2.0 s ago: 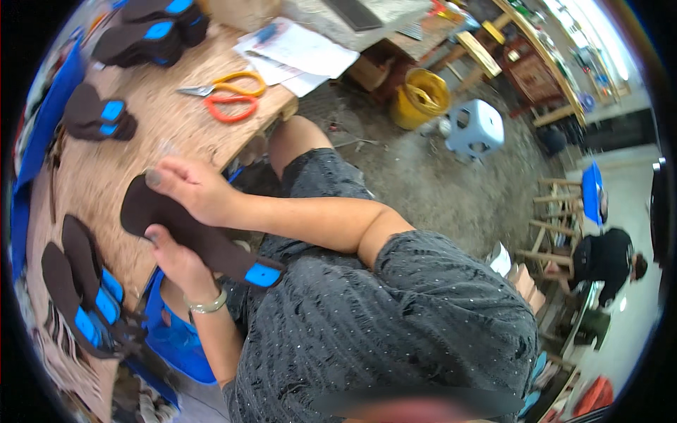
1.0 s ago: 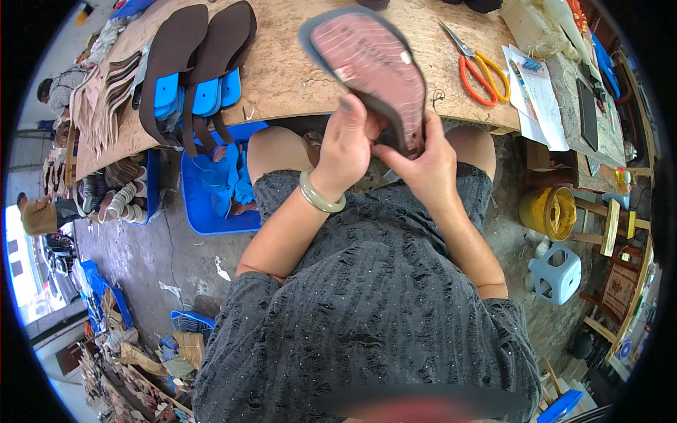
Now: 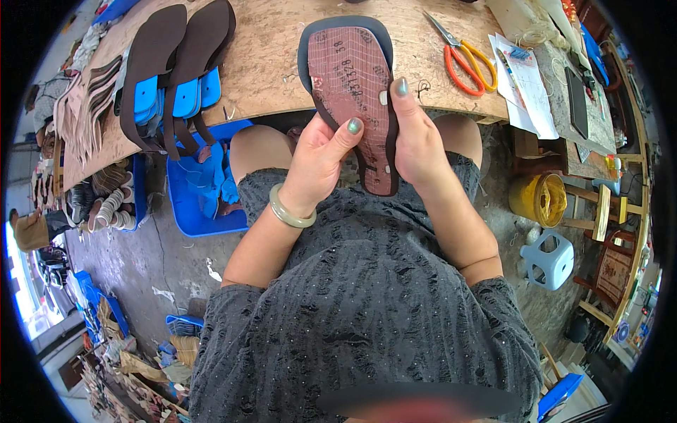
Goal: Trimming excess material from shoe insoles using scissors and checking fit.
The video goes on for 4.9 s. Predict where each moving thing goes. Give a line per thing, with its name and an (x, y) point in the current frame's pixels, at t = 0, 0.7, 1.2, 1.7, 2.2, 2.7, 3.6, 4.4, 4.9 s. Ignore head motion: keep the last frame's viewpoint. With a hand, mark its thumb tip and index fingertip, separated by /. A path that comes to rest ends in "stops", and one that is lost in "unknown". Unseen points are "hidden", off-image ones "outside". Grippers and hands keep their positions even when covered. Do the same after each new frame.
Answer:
brown insole with blue heel: (354, 97) (260, 98) outside outside outside outside outside hidden hidden
brown insole with blue heel: (151, 61) (151, 61) (151, 61) (151, 61) (152, 62) (140, 52) (317, 84) (291, 85) (336, 79)
left hand: (355, 120)/(366, 98) (210, 99)/(239, 61) (182, 141)/(200, 106) (219, 118)/(215, 103) (169, 61)/(155, 56) (160, 47)/(159, 47) (329, 112)/(333, 109) (302, 98)/(304, 75) (326, 99)/(329, 82)
right hand: (400, 81)/(352, 91) (382, 119)/(338, 110) outside outside (296, 61)/(286, 42) (335, 99)/(319, 87) (376, 90)/(364, 71) (324, 115)/(315, 81) (341, 65)/(321, 61)

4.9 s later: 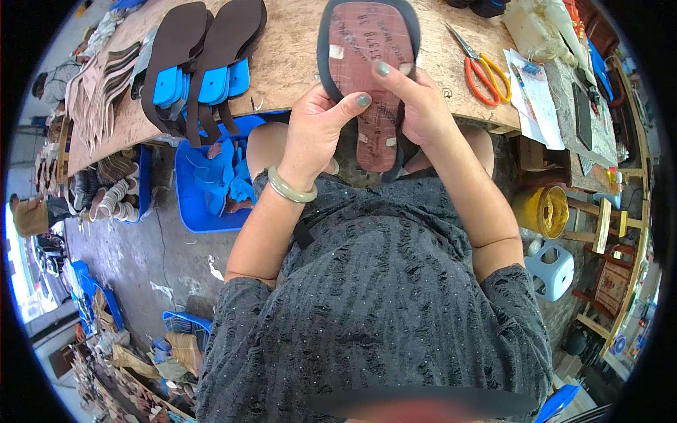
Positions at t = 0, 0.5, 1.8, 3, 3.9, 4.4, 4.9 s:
brown insole with blue heel: (372, 79) (393, 88) (360, 90) (291, 100) (281, 114) (375, 112) (360, 135)
left hand: (364, 96)/(365, 81) (369, 100)/(366, 97) (368, 77)/(394, 88) (260, 111)/(323, 58) (235, 160)/(307, 66) (373, 125)/(369, 110) (391, 134)/(390, 124)
right hand: (382, 66)/(360, 61) (392, 81)/(372, 58) (393, 51)/(355, 47) (384, 127)/(368, 123) (377, 138)/(369, 131) (383, 115)/(377, 99) (432, 75)/(426, 60)

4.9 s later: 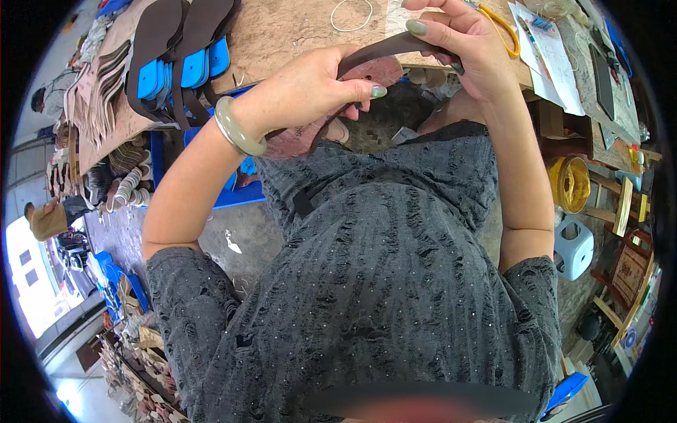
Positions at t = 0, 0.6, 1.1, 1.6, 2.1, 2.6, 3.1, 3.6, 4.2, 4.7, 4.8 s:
brown insole with blue heel: (338, 97) (343, 104) (333, 106) (334, 105) (339, 109) (327, 98) (315, 104) (354, 146) (335, 118) (331, 110) (333, 112)
orange and yellow scissors: (499, 27) (499, 27) (499, 27) (499, 27) (499, 27) (481, 26) (466, 150) (423, 184) (482, 52) (489, 29) (489, 29)
left hand: (373, 93)/(375, 83) (365, 72)/(378, 72) (315, 57)/(345, 52) (308, 62)/(346, 57) (340, 71)/(342, 59) (320, 66)/(320, 53) (332, 96)/(321, 81) (373, 137)/(362, 131) (316, 87)/(330, 72) (306, 79)/(330, 74) (310, 79)/(334, 75)
right hand: (412, 23)/(404, 8) (387, 31)/(388, 20) (366, 57)/(355, 45) (357, 80)/(348, 71) (371, 66)/(359, 52) (492, 38)/(495, 19) (478, 208)/(452, 109) (413, 252)/(402, 160) (473, 52)/(482, 35) (345, 116)/(356, 97) (352, 110)/(358, 98)

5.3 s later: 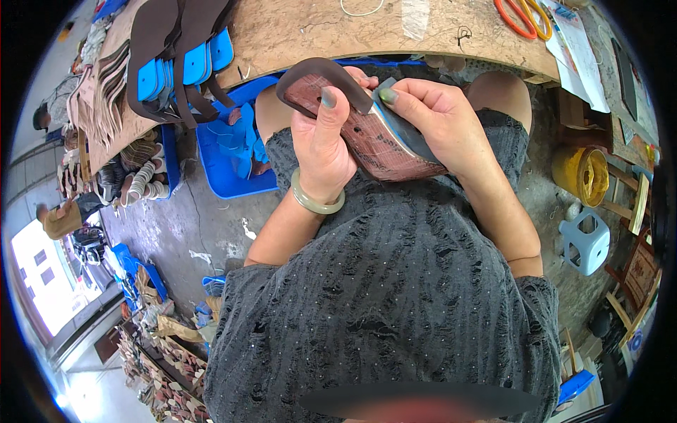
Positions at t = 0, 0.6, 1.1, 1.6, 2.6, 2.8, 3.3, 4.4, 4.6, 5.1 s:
brown insole with blue heel: (360, 122) (371, 120) (358, 104) (360, 117) (361, 107) (368, 105) (387, 99) (426, 95) (566, 39) (301, 34)
left hand: (329, 91)/(354, 76) (342, 75)/(369, 65) (343, 70)/(381, 68) (314, 64)/(344, 72) (324, 55)/(369, 63) (337, 51)/(379, 48) (392, 71)/(417, 66) (448, 116)/(447, 94) (321, 104)/(310, 22) outside
right hand: (389, 93)/(380, 104) (385, 101)/(385, 87) (381, 128)/(380, 91) (403, 134)/(399, 108) (381, 111)/(380, 114) (385, 107)/(380, 115) (421, 76)/(409, 71) (407, 71)/(377, 52) (599, 247)/(585, 109) (424, 66)/(389, 65)

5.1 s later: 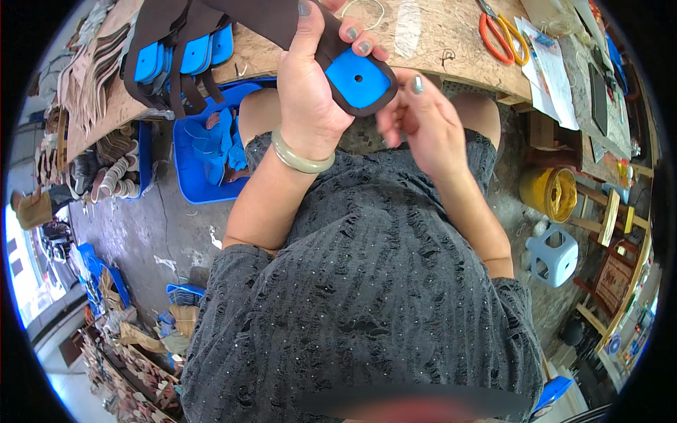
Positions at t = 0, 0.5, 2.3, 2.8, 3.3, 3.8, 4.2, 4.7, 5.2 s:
brown insole with blue heel: (312, 37) (314, 43) (395, 95) (381, 83) outside outside outside outside hidden
brown insole with blue heel: (205, 23) (205, 23) (205, 23) (205, 23) (205, 23) (205, 23) (221, 4) outside (367, 35)
left hand: outside (308, 5)/(346, 9) (390, 110)/(384, 93) (340, 10)/(351, 31) outside (226, 31)/(197, 18) (238, 16)/(212, 8) (248, 2)/outside (345, 29)/(368, 19)
right hand: (415, 79)/(382, 77) (379, 76)/(358, 91) (418, 18)/(419, 20) (403, 18)/(403, 13) outside outside (329, 53)/(325, 35) (357, 51)/(350, 38) (414, 32)/(396, 16)

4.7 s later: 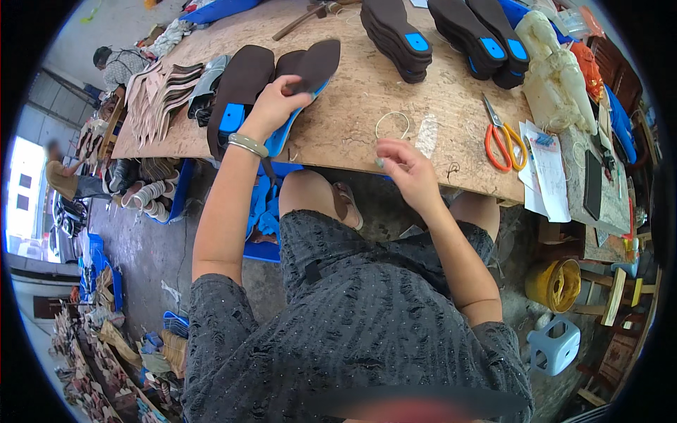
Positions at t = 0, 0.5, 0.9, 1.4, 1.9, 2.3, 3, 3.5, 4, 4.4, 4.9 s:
brown insole with blue heel: (299, 93) (388, 155) (379, 153) (359, 155) (363, 167) (359, 166) (341, 162) (323, 158) (385, 176) (370, 191) (374, 206)
left hand: (307, 98)/(299, 84) (373, 147)/(392, 138) (383, 165)/(390, 152) (358, 151)/(366, 139) (379, 171)/(385, 161) (375, 162)/(384, 158) (363, 159)/(372, 159) (350, 160)/(359, 156) (387, 224)/(391, 194) (402, 189)/(405, 180) (409, 192)/(412, 191)
right hand: (383, 161)/(379, 148) (423, 153)/(413, 137) (403, 159)/(403, 140) (399, 185)/(395, 159) (382, 161)/(378, 160) (394, 227)/(384, 208) (401, 199)/(394, 190) (388, 204)/(383, 196) (416, 179)/(419, 170) (425, 148)/(416, 139) (434, 154)/(439, 144)

